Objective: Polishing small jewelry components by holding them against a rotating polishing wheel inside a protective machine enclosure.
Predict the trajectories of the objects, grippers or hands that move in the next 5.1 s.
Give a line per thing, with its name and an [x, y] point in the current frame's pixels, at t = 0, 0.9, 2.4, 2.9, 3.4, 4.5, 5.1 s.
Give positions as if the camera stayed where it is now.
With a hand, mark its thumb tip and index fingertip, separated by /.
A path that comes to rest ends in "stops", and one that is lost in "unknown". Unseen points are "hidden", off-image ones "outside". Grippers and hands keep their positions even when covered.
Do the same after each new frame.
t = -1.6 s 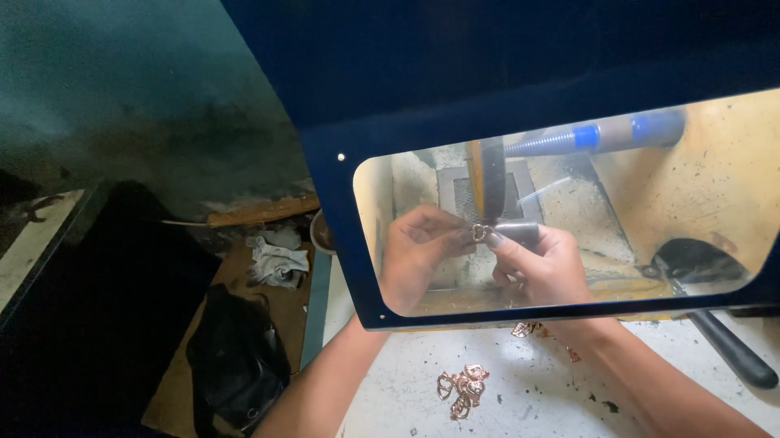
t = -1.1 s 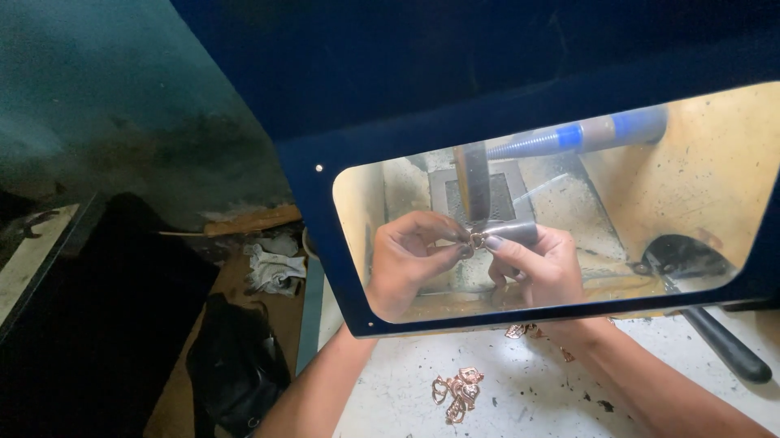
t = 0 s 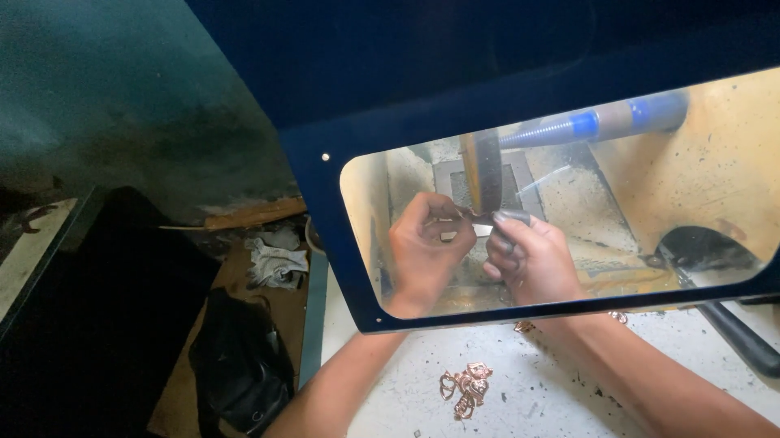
small rose-gold heart-shaped pendant: [477, 217] [475, 230] [474, 232] [476, 227] [479, 227] [478, 227] [471, 233]
left hand: [465, 221]/[456, 213] [458, 225]/[456, 235] [463, 229]/[456, 209] [465, 221]/[460, 206] [464, 223]/[464, 213] [472, 224]/[466, 211] [467, 229]/[469, 221]
right hand: [496, 212]/[497, 240] [487, 242]/[473, 248] [480, 233]/[475, 240] [483, 228]/[490, 253] [491, 235]/[485, 245] [474, 218]/[475, 235] [471, 236]/[482, 260]

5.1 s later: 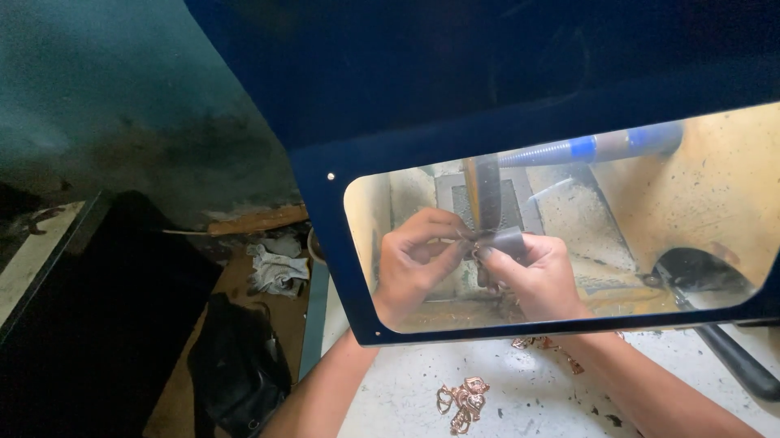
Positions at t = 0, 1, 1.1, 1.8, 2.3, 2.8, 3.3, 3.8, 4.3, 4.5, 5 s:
small rose-gold heart-shaped pendant: [473, 246] [481, 240] [480, 240] [475, 248] [475, 249] [469, 242] [475, 237] [477, 235] [498, 281] [523, 292] [522, 308]
left hand: [469, 242]/[471, 234] [474, 239]/[467, 225] [473, 238]/[466, 224] [468, 244]/[472, 232] [473, 250]/[478, 238] [468, 242]/[463, 246] [463, 231]/[467, 225] [470, 230]/[467, 215] [440, 213]/[458, 223] stops
right hand: [473, 248]/[483, 273] [480, 236]/[478, 242] [480, 236]/[478, 242] [473, 249]/[485, 281] [477, 255]/[477, 272] [473, 256]/[477, 266] [467, 239]/[472, 273] [473, 229]/[479, 258] [485, 287]/[476, 276] [517, 352]/[522, 318] [498, 305]/[485, 292]

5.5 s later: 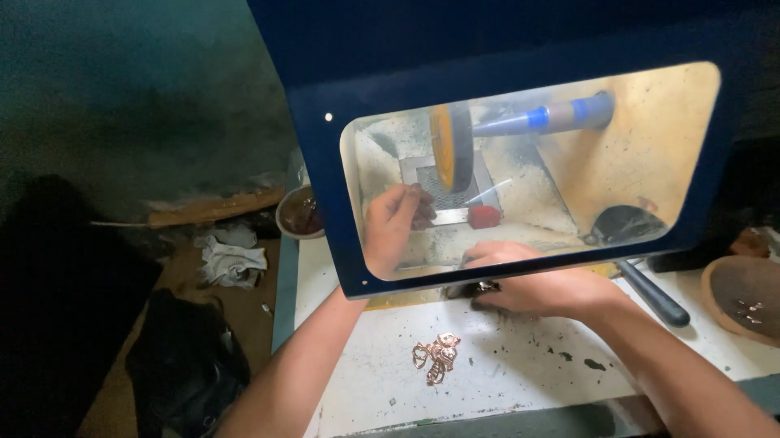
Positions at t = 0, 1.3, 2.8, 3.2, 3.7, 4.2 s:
small rose-gold openwork pendant: [435, 374] [426, 317] [448, 206] [451, 203] [439, 197] [449, 200]
left hand: [415, 189]/[431, 199] [416, 188]/[432, 204] [439, 201]/[422, 189] [436, 197]/[418, 193] [433, 196]/[411, 188] [443, 202]/[424, 193]
right hand: [481, 304]/[470, 289] [434, 325]/[419, 303] [453, 209]/[463, 186] [454, 204]/[463, 185] [444, 204]/[463, 181] [454, 203]/[478, 163]

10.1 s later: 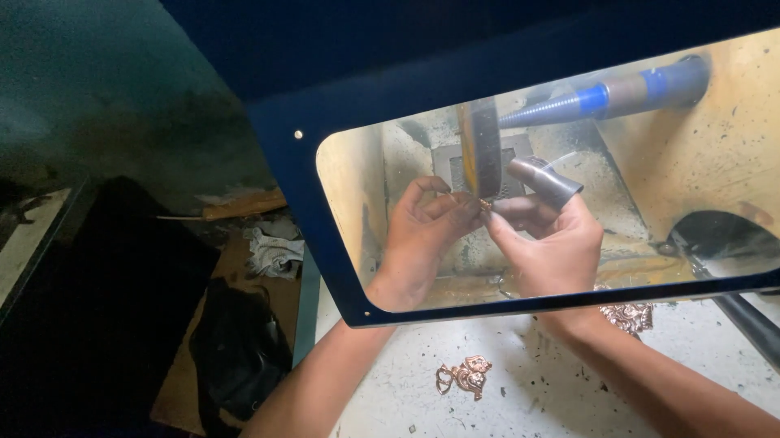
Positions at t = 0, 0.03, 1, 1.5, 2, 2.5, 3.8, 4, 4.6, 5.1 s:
small rose-gold openwork pendant: [484, 204] [484, 204] [473, 197] [478, 206] [469, 197] [466, 202] [474, 198] [472, 198] [478, 215] [481, 213]
left hand: [474, 208]/[454, 185] [473, 208]/[454, 185] [465, 207]/[441, 182] [478, 214]/[448, 186] [471, 203]/[448, 190] [469, 210]/[440, 172] [468, 204]/[444, 180] [468, 204]/[443, 180] [473, 215]/[451, 196] [471, 223]/[458, 200]
right hand: [484, 217]/[513, 161] [484, 216]/[513, 161] [477, 208]/[522, 170] [479, 213]/[518, 170] [468, 204]/[510, 164] [471, 207]/[513, 160] [466, 199]/[503, 166] [466, 201]/[500, 168] [478, 219]/[512, 167] [486, 215]/[513, 169]

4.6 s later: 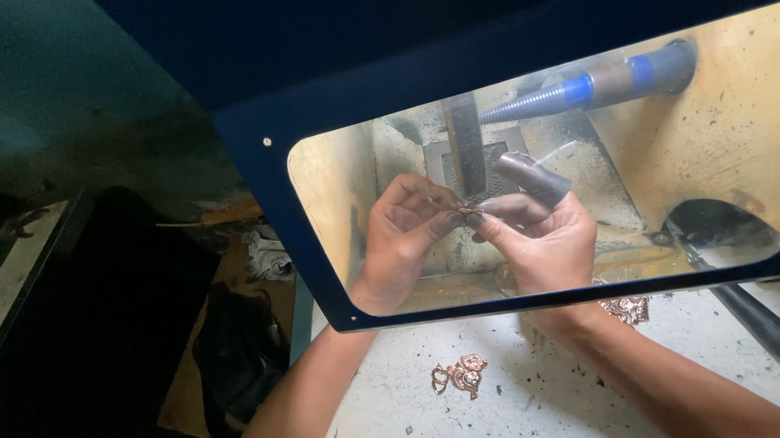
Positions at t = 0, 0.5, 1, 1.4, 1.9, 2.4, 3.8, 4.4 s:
small rose-gold openwork pendant: [467, 212] [468, 210] [463, 205] [463, 206] [467, 200] [459, 198] [458, 196] [466, 208]
left hand: [461, 212]/[438, 193] [457, 221]/[444, 198] [460, 206]/[443, 199] [467, 219]/[459, 203] [466, 209]/[460, 196] [461, 209]/[444, 191] [458, 202]/[461, 198] [458, 222]/[460, 210]
right hand: [466, 216]/[499, 162] [473, 212]/[500, 163] [469, 203]/[497, 163] [466, 204]/[498, 156] [472, 199]/[499, 159] [464, 200]/[498, 163] [464, 199]/[501, 162] [469, 219]/[513, 163]

